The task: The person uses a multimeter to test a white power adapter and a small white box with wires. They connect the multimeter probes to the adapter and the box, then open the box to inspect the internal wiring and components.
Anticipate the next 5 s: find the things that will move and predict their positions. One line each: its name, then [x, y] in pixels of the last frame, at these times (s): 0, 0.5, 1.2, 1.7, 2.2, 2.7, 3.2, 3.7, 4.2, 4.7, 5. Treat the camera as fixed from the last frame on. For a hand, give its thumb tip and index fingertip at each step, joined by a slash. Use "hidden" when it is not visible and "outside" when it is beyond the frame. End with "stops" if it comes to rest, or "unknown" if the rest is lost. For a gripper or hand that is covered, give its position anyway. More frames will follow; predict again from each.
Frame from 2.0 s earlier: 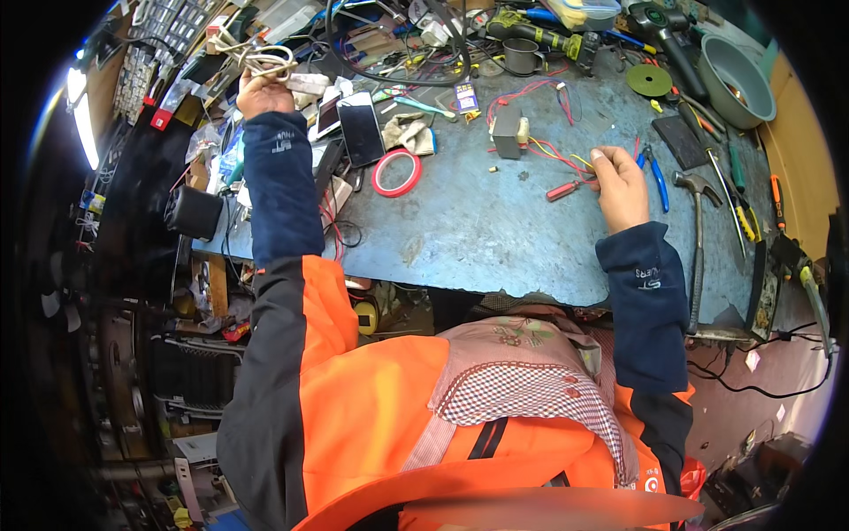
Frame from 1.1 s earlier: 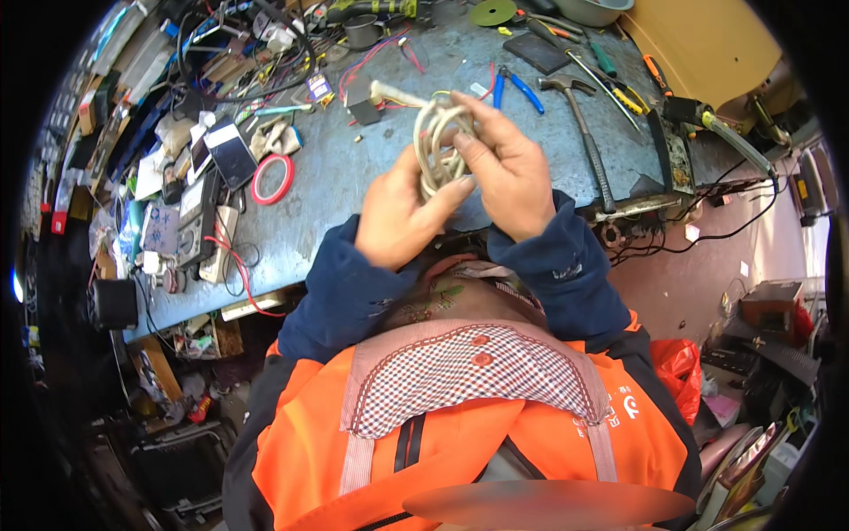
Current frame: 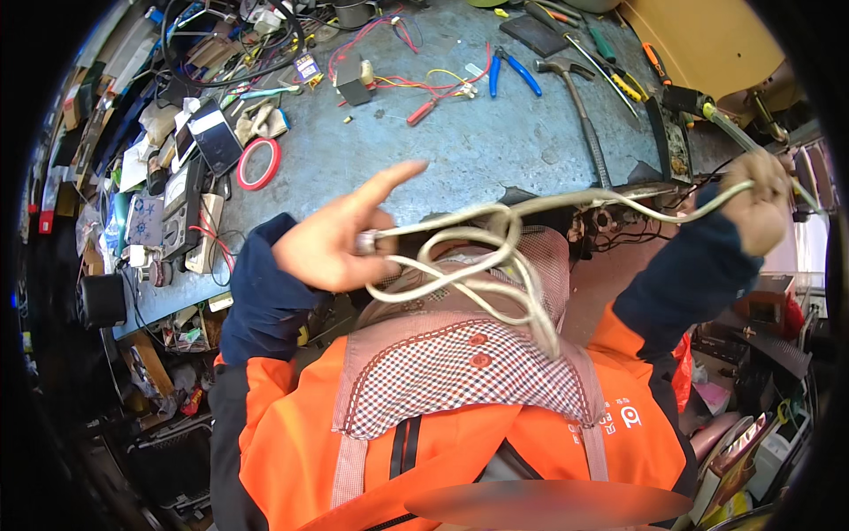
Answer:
white power cord with plug: [484, 259] [474, 204] [452, 178] [450, 180] [443, 183] [418, 176] [418, 176] [418, 176] [418, 176] [333, 160] [332, 167]
small transformer with colored wires: [354, 82] [354, 82] [354, 82] [354, 82] [354, 82] [357, 80] [367, 68] [367, 61] [360, 64] stops
left hand: [391, 277]/[413, 172] [430, 112]/[427, 87] [446, 80]/[466, 90] [440, 71]/[444, 71] [436, 74]/[443, 78] [376, 83]/[335, 78] [347, 80]/[350, 53] [352, 73]/[348, 57] [365, 142]/[372, 109] [326, 104]/[330, 105] [343, 106]/[343, 109]
right hand: [790, 172]/[783, 183] [512, 82]/[493, 83] [456, 51]/[450, 42] [456, 70]/[455, 78] [452, 74]/[459, 71] [478, 42]/[486, 52] [447, 83]/[454, 83] [432, 81]/[418, 67] [387, 98]/[373, 91] [367, 121]/[361, 119] [376, 101]/[370, 100]

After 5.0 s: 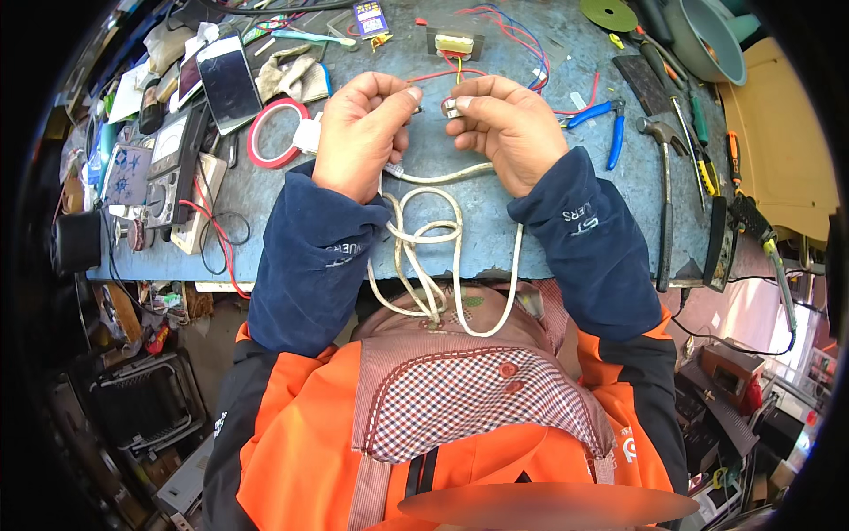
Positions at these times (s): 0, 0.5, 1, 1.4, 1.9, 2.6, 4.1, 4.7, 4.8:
white power cord with plug: [427, 239] [432, 256] [434, 257] [435, 255] [435, 256] [436, 255] [434, 247] [427, 224] [424, 224]
left hand: [419, 93]/[413, 94] [448, 111]/[439, 113] [449, 113]/[441, 116] [448, 119]/[440, 120] [451, 117]/[443, 119] [454, 120]/[448, 121] [439, 115]/[435, 116] [331, 151]/[354, 101] [327, 166]/[339, 124]
right hand: [462, 100]/[452, 93] [472, 100]/[465, 79] [467, 98]/[466, 77] [465, 96]/[466, 76] [457, 97]/[460, 75] [449, 99]/[449, 80] [443, 105]/[440, 83] [507, 134]/[510, 105] [508, 162]/[512, 136]

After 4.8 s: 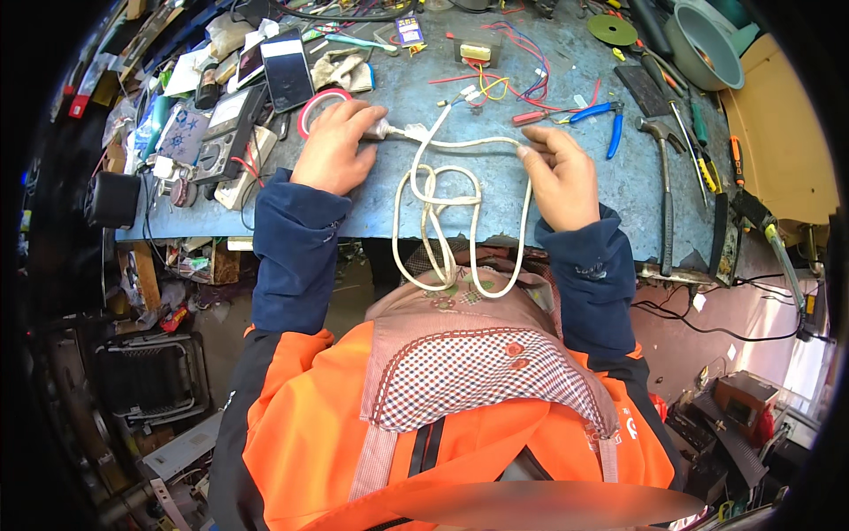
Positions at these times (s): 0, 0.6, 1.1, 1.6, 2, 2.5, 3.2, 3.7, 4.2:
white power cord with plug: [444, 202] [446, 205] [464, 227] [473, 247] [469, 253] [472, 257] [454, 260] [460, 259] [463, 259]
left hand: [366, 147]/[379, 111] [372, 228]/[393, 227] [459, 139]/[440, 107] [385, 88]/[386, 80] [438, 53]/[436, 19] [469, 62]/[471, 25] [469, 54]/[462, 16] [461, 49]/[450, 9] [459, 47]/[451, 10]
right hand: [518, 149]/[523, 130] [505, 206]/[507, 172] [478, 324]/[475, 249] [745, 411]/[767, 350] [603, 317]/[620, 294] [620, 309]/[617, 288] [589, 289]/[610, 287] [629, 293]/[654, 289] [625, 278]/[655, 278]

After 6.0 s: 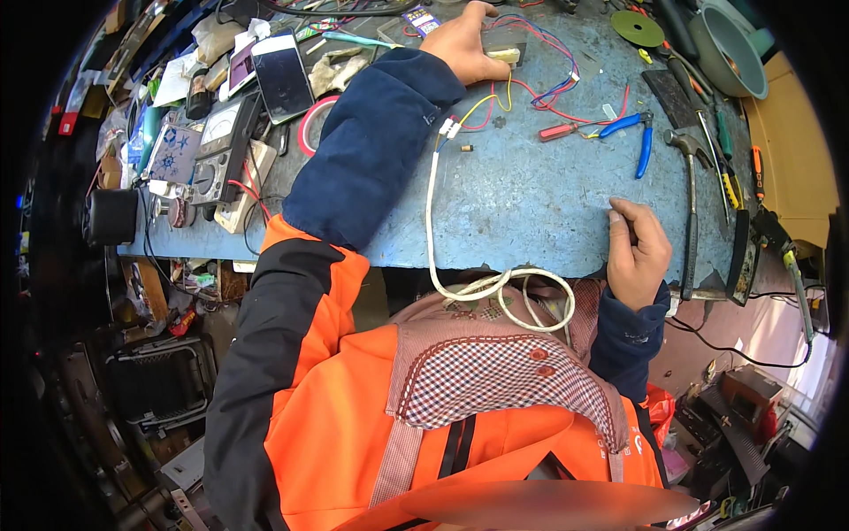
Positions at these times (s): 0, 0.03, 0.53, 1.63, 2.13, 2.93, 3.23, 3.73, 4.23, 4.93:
analog multimeter: [223, 149] [223, 149] [223, 149] [226, 146] [141, 160] hidden [688, 143] [628, 131] [645, 147] [685, 193]
red and black test probes with leads: [255, 202] [255, 202] [255, 202] [255, 202] [248, 238] [377, 91] [267, 221] [333, 362] [717, 277] [714, 297]
left hand: [503, 68]/[488, 12] [500, 67]/[486, 11] [512, 73]/[494, 16] [249, 130]/[201, 110] [208, 142]/[117, 117] [204, 150]/[190, 136] [96, 201]/[95, 191] [198, 417]/[193, 417] [670, 450]/[758, 426] [637, 299]/[651, 268]
right hand: [617, 216]/[615, 202] [617, 216]/[616, 203] [622, 212]/[619, 201] [611, 206]/[607, 194] [600, 229]/[600, 174] unknown

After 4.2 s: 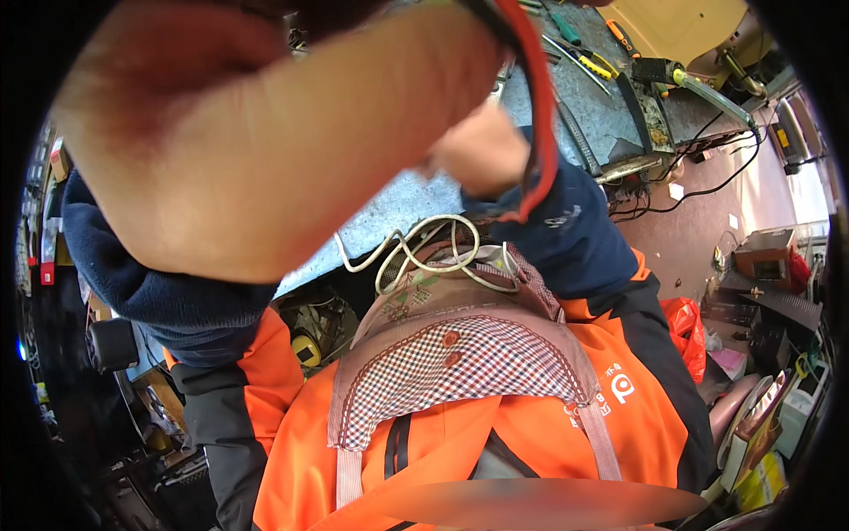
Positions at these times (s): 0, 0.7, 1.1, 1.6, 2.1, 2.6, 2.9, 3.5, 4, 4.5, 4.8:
red and black test probes with leads: [531, 106] [622, 157] [553, 192] [523, 111] [444, 93] [462, 87] [464, 83] [460, 84] [467, 87] [497, 86] [487, 177]
left hand: [411, 196]/[448, 89] [526, 192]/[527, 162] [516, 204]/[503, 167] [402, 57]/[390, 51] [364, 60]/[362, 55] [355, 75]/[353, 59] [362, 81]/[357, 70] [367, 76]/[362, 75] [379, 73]/[379, 77] [315, 83]/[322, 79] [304, 95]/[313, 86]
right hand: [389, 91]/[377, 124] [643, 91]/[585, 85] [502, 177]/[502, 124] [511, 89]/[499, 73] [451, 85]/[447, 69] [463, 93]/[459, 71] [460, 88]/[468, 73] [458, 88]/[470, 78] [465, 90]/[475, 80] [472, 78]/[471, 74] [425, 155]/[420, 160]

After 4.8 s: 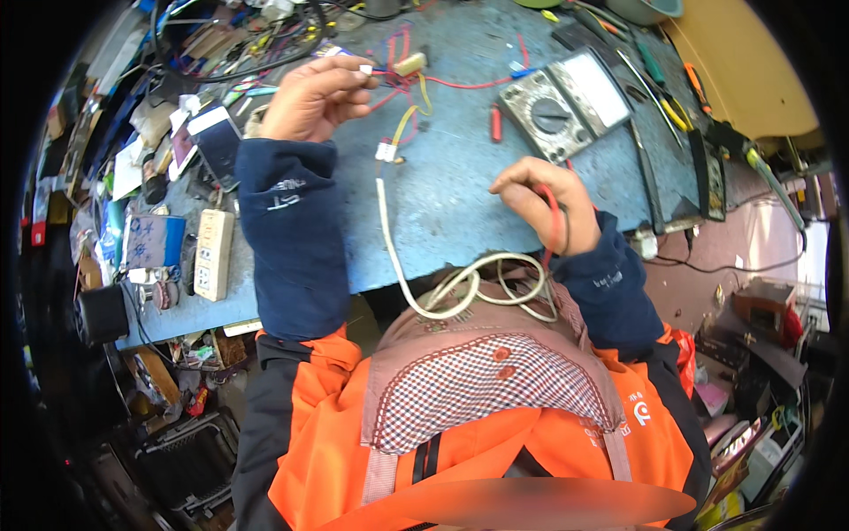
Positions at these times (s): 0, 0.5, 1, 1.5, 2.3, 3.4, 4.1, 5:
red and black test probes with leads: [548, 206] [467, 47] [458, 47] [454, 51] [453, 53] [419, 57] [456, 49] [448, 52]
left hand: [354, 74]/[365, 64] [355, 72]/[370, 58] [370, 85]/[379, 69] [377, 87]/[385, 73] [378, 86]/[384, 72] [352, 96]/[357, 75] [370, 86]/[372, 70] [373, 85]/[376, 70]
right hand: [508, 186]/[496, 186] [432, 23]/[405, 17] [412, 44]/[407, 33] [406, 49]/[406, 45] [404, 52]/[401, 48] [378, 63]/[384, 63] [408, 46]/[407, 46] [404, 50]/[402, 47]

